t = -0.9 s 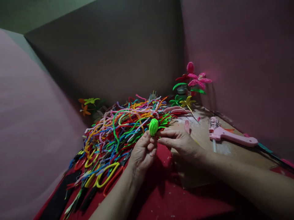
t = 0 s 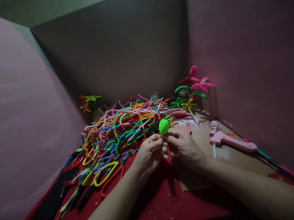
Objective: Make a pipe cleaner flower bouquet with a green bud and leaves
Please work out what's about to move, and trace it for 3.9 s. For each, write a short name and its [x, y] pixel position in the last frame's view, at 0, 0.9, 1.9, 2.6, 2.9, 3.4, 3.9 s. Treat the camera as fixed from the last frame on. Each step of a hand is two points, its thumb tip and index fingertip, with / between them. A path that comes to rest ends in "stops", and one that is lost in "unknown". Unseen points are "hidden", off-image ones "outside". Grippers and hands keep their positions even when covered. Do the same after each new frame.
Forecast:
green pipe cleaner bud: [164, 127] [161, 138] [160, 139] [160, 138] [159, 139] [159, 139] [162, 130]
left hand: [165, 140]/[164, 138] [150, 131]/[150, 136] [155, 143]/[159, 139] [152, 142]/[157, 144] [152, 142]/[156, 145] [152, 144]/[156, 148] [137, 129]/[138, 127]
right hand: [164, 135]/[159, 138] [161, 141]/[158, 143] [165, 139]/[163, 146] [166, 139]/[164, 144] [166, 139]/[164, 145] [166, 138]/[163, 142] [163, 142]/[172, 148]

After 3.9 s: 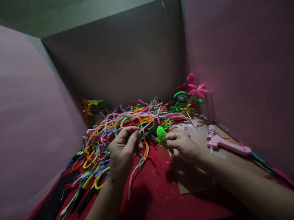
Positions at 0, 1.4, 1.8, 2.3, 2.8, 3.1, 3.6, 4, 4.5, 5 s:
green pipe cleaner bud: [161, 134] [163, 137] [163, 138] [161, 139] [162, 138] [163, 138] [162, 138] [161, 140] hidden hidden
small yellow stamen bunch: hidden hidden hidden hidden [88, 162] [116, 156] [136, 163] stops
left hand: [138, 132]/[139, 131] [84, 189]/[89, 181] [76, 180]/[79, 180] [81, 180]/[81, 184] [90, 163]/[86, 170] [116, 160]/[114, 166] [119, 157]/[118, 161] [74, 175]/[74, 176] [84, 181]/[77, 189] [77, 175]/[73, 182]
right hand: [163, 145]/[171, 151] [161, 148]/[170, 148] [161, 150]/[167, 149] [161, 152]/[168, 154] [161, 153]/[167, 154] [161, 151]/[167, 151] [161, 152]/[167, 151] [162, 156]/[168, 157] unknown

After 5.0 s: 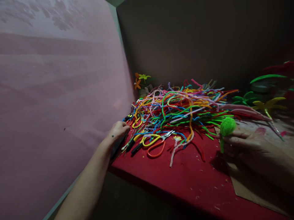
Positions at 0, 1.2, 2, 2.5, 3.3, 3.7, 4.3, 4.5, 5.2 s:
green pipe cleaner bud: hidden [248, 113] [257, 110] [255, 111] [250, 116] [248, 117] [254, 117] stops
thin dark green stem wire: hidden [209, 126] [218, 141] [221, 141] [217, 122] [215, 123] [218, 127] [220, 130] [221, 131]
left hand: [130, 128]/[128, 131] [215, 126]/[211, 126] [229, 142]/[218, 145] [219, 129]/[217, 125] [211, 119]/[204, 115] [208, 123]/[207, 122] [206, 128]/[209, 131] [212, 132]/[215, 133] [214, 134]/[218, 126]

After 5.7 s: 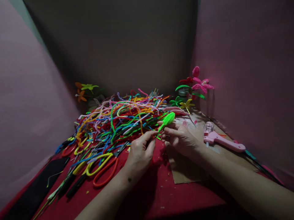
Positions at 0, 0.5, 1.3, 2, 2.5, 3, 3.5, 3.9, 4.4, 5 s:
green pipe cleaner bud: [169, 119] [170, 119] [167, 121] [169, 120] [166, 123] [167, 124] [166, 123] [165, 122] stops
left hand: [154, 140]/[159, 134] [153, 142]/[159, 132] [151, 142]/[158, 136] [151, 141]/[157, 137] [152, 142]/[158, 137] [153, 143]/[159, 138] [154, 142]/[160, 140] [156, 143]/[160, 140] [161, 143]/[161, 146] [165, 145]/[166, 148]
right hand: [165, 129]/[163, 125] [168, 123]/[168, 122] [168, 125]/[164, 122] [169, 123]/[167, 122] [168, 123]/[163, 121] [167, 126]/[162, 120] [166, 127]/[162, 118] [164, 129]/[162, 121] [162, 133]/[160, 126] [162, 133]/[163, 128]

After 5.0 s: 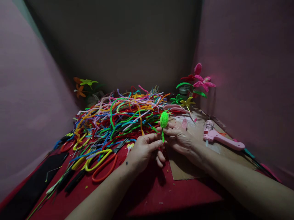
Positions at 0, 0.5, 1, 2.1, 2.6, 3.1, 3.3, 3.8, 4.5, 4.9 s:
green pipe cleaner bud: [164, 120] [164, 120] [162, 122] [163, 122] [163, 123] [163, 123] [163, 124] [163, 127] [162, 126] [164, 124]
left hand: [164, 142]/[165, 145] [160, 142]/[164, 146] [161, 144]/[163, 152] [163, 136]/[163, 142] [163, 139]/[161, 142] [164, 139]/[160, 141] [160, 136]/[160, 138] [158, 138]/[161, 144] [162, 139]/[160, 145] [165, 134]/[164, 133]
right hand: [163, 130]/[163, 125] [161, 132]/[161, 125] [159, 134]/[159, 128] [162, 134]/[162, 126] [161, 134]/[161, 131] [160, 133]/[162, 135] [159, 133]/[161, 134] [159, 135]/[158, 134] [160, 138]/[157, 135] [161, 135]/[160, 134]

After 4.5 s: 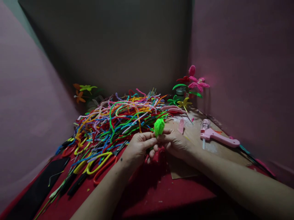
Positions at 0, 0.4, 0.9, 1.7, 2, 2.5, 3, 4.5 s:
green pipe cleaner bud: [159, 127] [161, 125] [161, 125] [162, 126] [162, 126] [153, 117] [144, 119] [175, 110]
thin dark green stem wire: [148, 154] [151, 151] hidden hidden hidden hidden [139, 148] [161, 140]
yellow tape roll: hidden hidden hidden hidden hidden [186, 146] [178, 146] [204, 147]
left hand: [159, 139]/[158, 145] [161, 135]/[161, 134] [160, 134]/[156, 131] [158, 138]/[159, 139] [156, 138]/[158, 139] [152, 128]/[152, 131] [147, 128]/[146, 130] [176, 120]/[174, 121]
right hand: [157, 139]/[155, 136] [158, 135]/[157, 135] [157, 136]/[156, 135] [159, 128]/[161, 133] [159, 129]/[160, 133] [165, 122]/[160, 120] [179, 146]/[177, 146] [203, 153]/[196, 135]

